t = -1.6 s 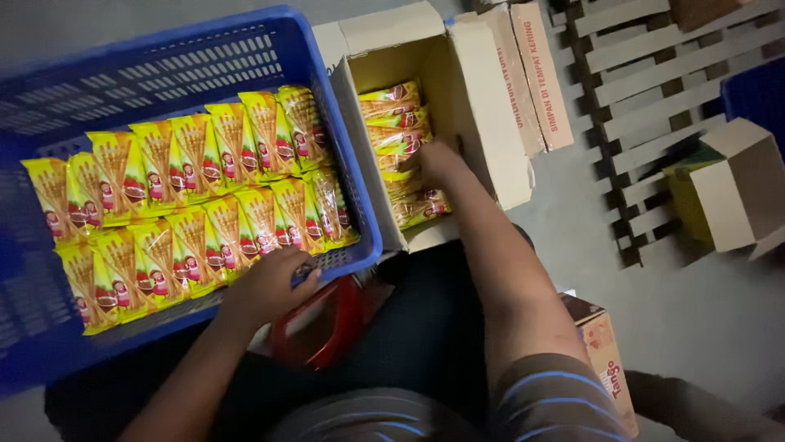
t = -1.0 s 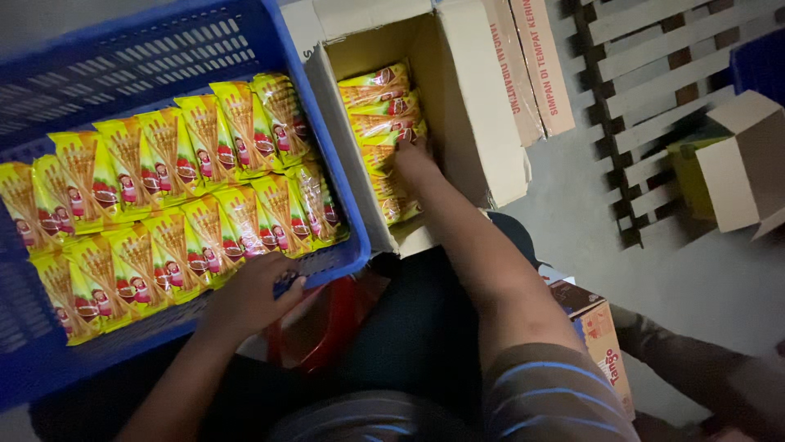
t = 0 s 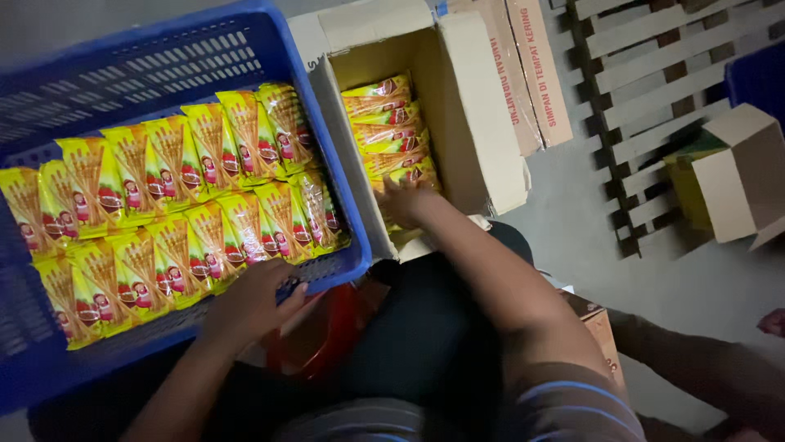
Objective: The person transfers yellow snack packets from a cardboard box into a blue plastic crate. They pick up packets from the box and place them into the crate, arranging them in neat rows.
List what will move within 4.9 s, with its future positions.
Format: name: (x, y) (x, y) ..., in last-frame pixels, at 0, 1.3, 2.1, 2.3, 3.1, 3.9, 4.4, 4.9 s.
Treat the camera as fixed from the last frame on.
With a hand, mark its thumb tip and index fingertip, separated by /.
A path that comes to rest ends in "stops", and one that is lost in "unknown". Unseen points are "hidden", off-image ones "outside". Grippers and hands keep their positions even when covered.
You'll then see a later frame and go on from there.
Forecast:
yellow snack packet: (92, 182) (92, 182) (92, 181) (95, 177) (132, 230) (382, 228) (387, 118) (365, 110)
left hand: (304, 289)/(299, 280) (201, 310)/(204, 317) (86, 211)/(79, 212) (94, 206)/(89, 216) (84, 286)/(118, 256) (319, 311)/(314, 272) (315, 300)/(307, 279) (309, 293)/(301, 277)
right hand: (392, 216)/(375, 193) (345, 238)/(367, 195) (352, 228)/(370, 189) (361, 225)/(381, 180) (334, 239)/(353, 194) (394, 233)/(403, 209) (426, 144)/(403, 120) (391, 104)/(367, 89)

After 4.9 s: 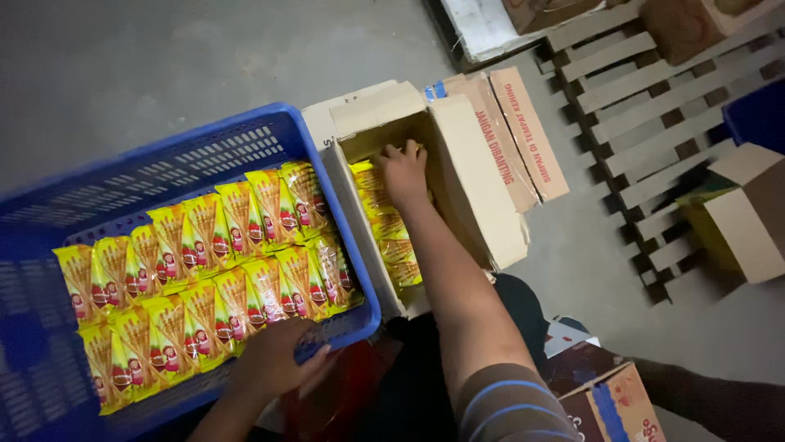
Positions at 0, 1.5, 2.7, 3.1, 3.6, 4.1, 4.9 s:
yellow snack packet: (374, 177) (382, 165) stops
yellow snack packet: (172, 242) (172, 242) (172, 242) (172, 242) (172, 242) (176, 244) (279, 311)
left hand: (325, 349)/(318, 334) (327, 351)/(319, 337) (273, 332)/(279, 341) (156, 281)/(174, 290) (141, 275)/(154, 298) (174, 271)/(173, 273) (260, 341)/(263, 337)
right hand: (397, 171)/(375, 160) (399, 216)/(382, 166) (357, 278)/(368, 234) (357, 281)/(370, 242) (351, 284)/(372, 242) (350, 281)/(372, 243) (354, 283)/(364, 256)

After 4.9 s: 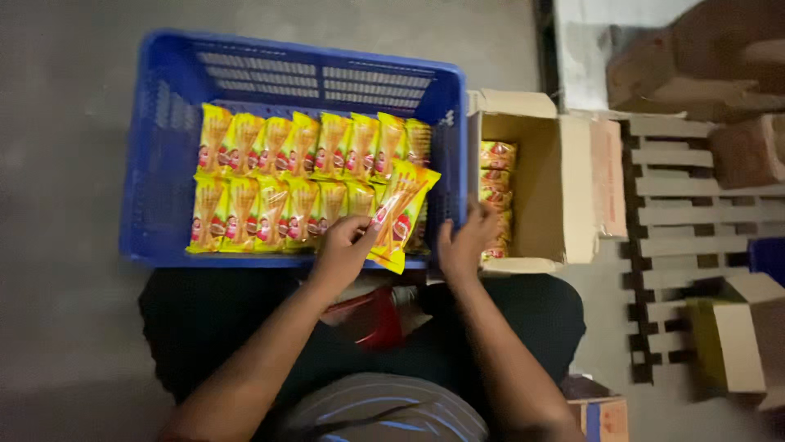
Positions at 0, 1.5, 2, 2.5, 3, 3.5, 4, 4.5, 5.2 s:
yellow snack packet: (400, 212) (484, 180) (477, 175) (475, 171) (479, 167) (497, 171) stops
left hand: (377, 228)/(376, 229) (397, 253)/(383, 254) (392, 251)/(376, 256) (390, 252)/(380, 256) (393, 250)/(376, 258) (402, 253)/(387, 253) (392, 247)/(385, 247) (342, 170)/(346, 170) (330, 151)/(326, 165)
right hand: (449, 224)/(469, 205) (499, 180)/(490, 175) (488, 180)/(489, 169) (456, 174)/(494, 165) (459, 178)/(497, 156) (461, 197)/(480, 183) (455, 201)/(480, 188) stops

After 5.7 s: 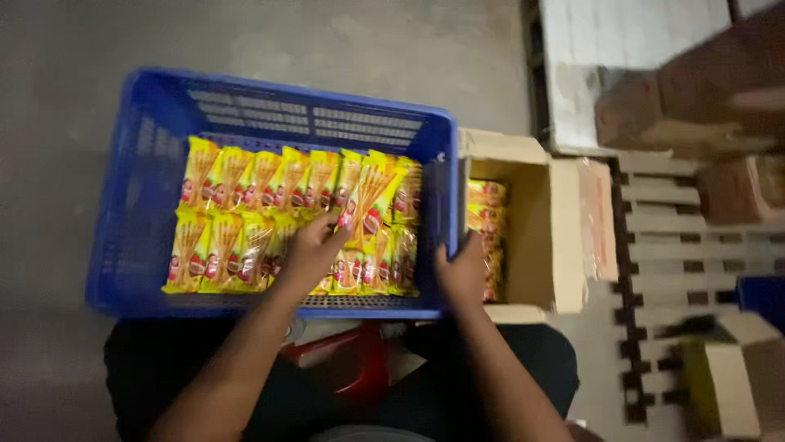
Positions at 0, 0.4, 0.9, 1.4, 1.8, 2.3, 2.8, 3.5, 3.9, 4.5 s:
yellow snack packet: (369, 199) (409, 272) (487, 301) (480, 241) (473, 227) (476, 225) (470, 227) (490, 234) stops
left hand: (346, 226)/(346, 224) (385, 295)/(383, 285) (404, 307)/(404, 294) (403, 302)/(393, 302) (396, 300)/(386, 303) (398, 301)/(388, 301) (399, 298)/(386, 306) (394, 287)/(387, 288) (364, 248)/(372, 251) (350, 205)/(341, 206)
right hand: (443, 245)/(469, 232) (439, 271)/(438, 261) (495, 297)/(497, 280) (485, 254)/(480, 239) (477, 242)/(474, 240) (459, 231)/(470, 210) (461, 235)/(469, 214) (440, 261)/(469, 233) stops

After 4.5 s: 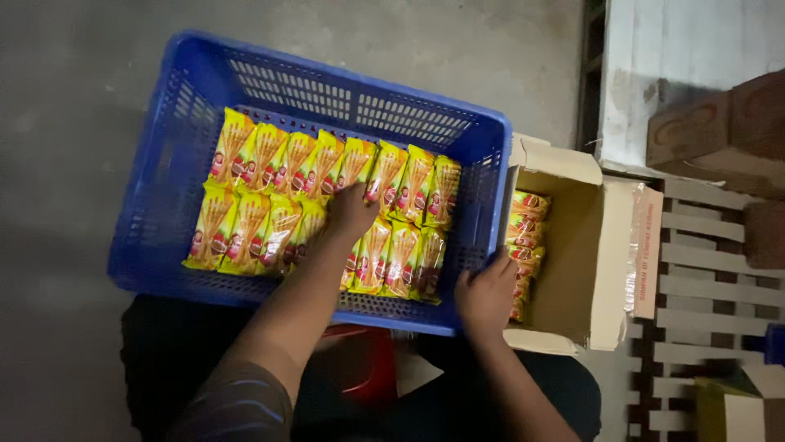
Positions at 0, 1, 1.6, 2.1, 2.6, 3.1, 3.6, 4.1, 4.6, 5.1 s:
yellow snack packet: (385, 177) (435, 260) (501, 311) (525, 283) (504, 263) (509, 263) (509, 261) (508, 258) (532, 284) (532, 284)
left hand: (380, 202)/(369, 201) (408, 283)/(406, 261) (414, 327)/(423, 294) (400, 301)/(393, 295) (397, 297)/(388, 304) (398, 297)/(387, 304) (395, 299)/(384, 304) (398, 297)/(386, 302) (401, 289)/(389, 304) (408, 294)/(397, 297)
right hand: (469, 276)/(504, 248) (471, 282)/(483, 267) (503, 314)/(521, 301) (548, 288)/(544, 274) (494, 277)/(485, 269) (504, 280)/(503, 263) (501, 282)/(505, 280) (474, 277)/(505, 275) (526, 261)/(525, 259) (477, 275)/(502, 245)

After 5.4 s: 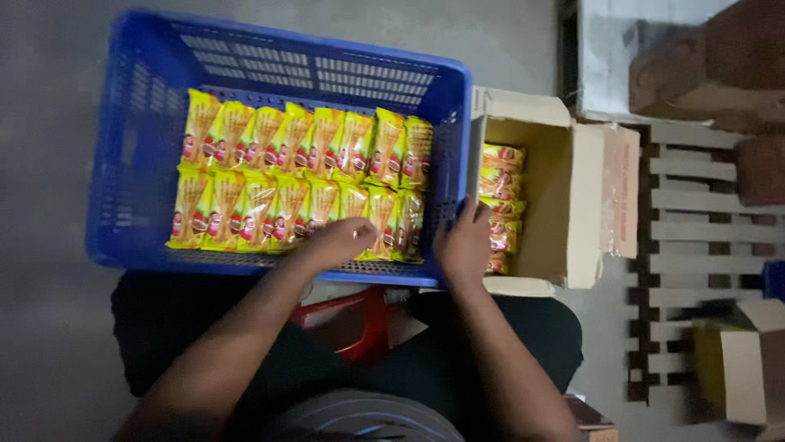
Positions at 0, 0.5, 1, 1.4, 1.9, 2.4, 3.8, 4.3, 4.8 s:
yellow snack packet: (388, 147) (388, 147) (388, 148) (371, 208) (398, 241) (508, 247) (477, 244) (475, 245) (470, 246)
left hand: (373, 229)/(373, 237) (386, 172)/(374, 171) (387, 167)/(375, 170) (358, 217)/(349, 211) (386, 273)/(383, 262) (401, 270)/(395, 251) (397, 264)/(383, 266) stops
right hand: (446, 226)/(468, 199) (445, 229)/(468, 205) (446, 226)/(464, 200) (446, 219)/(464, 198) (425, 257)/(426, 243) (511, 269)/(524, 251) (469, 253)/(465, 252) (458, 251)/(454, 248) (482, 256)/(482, 256)

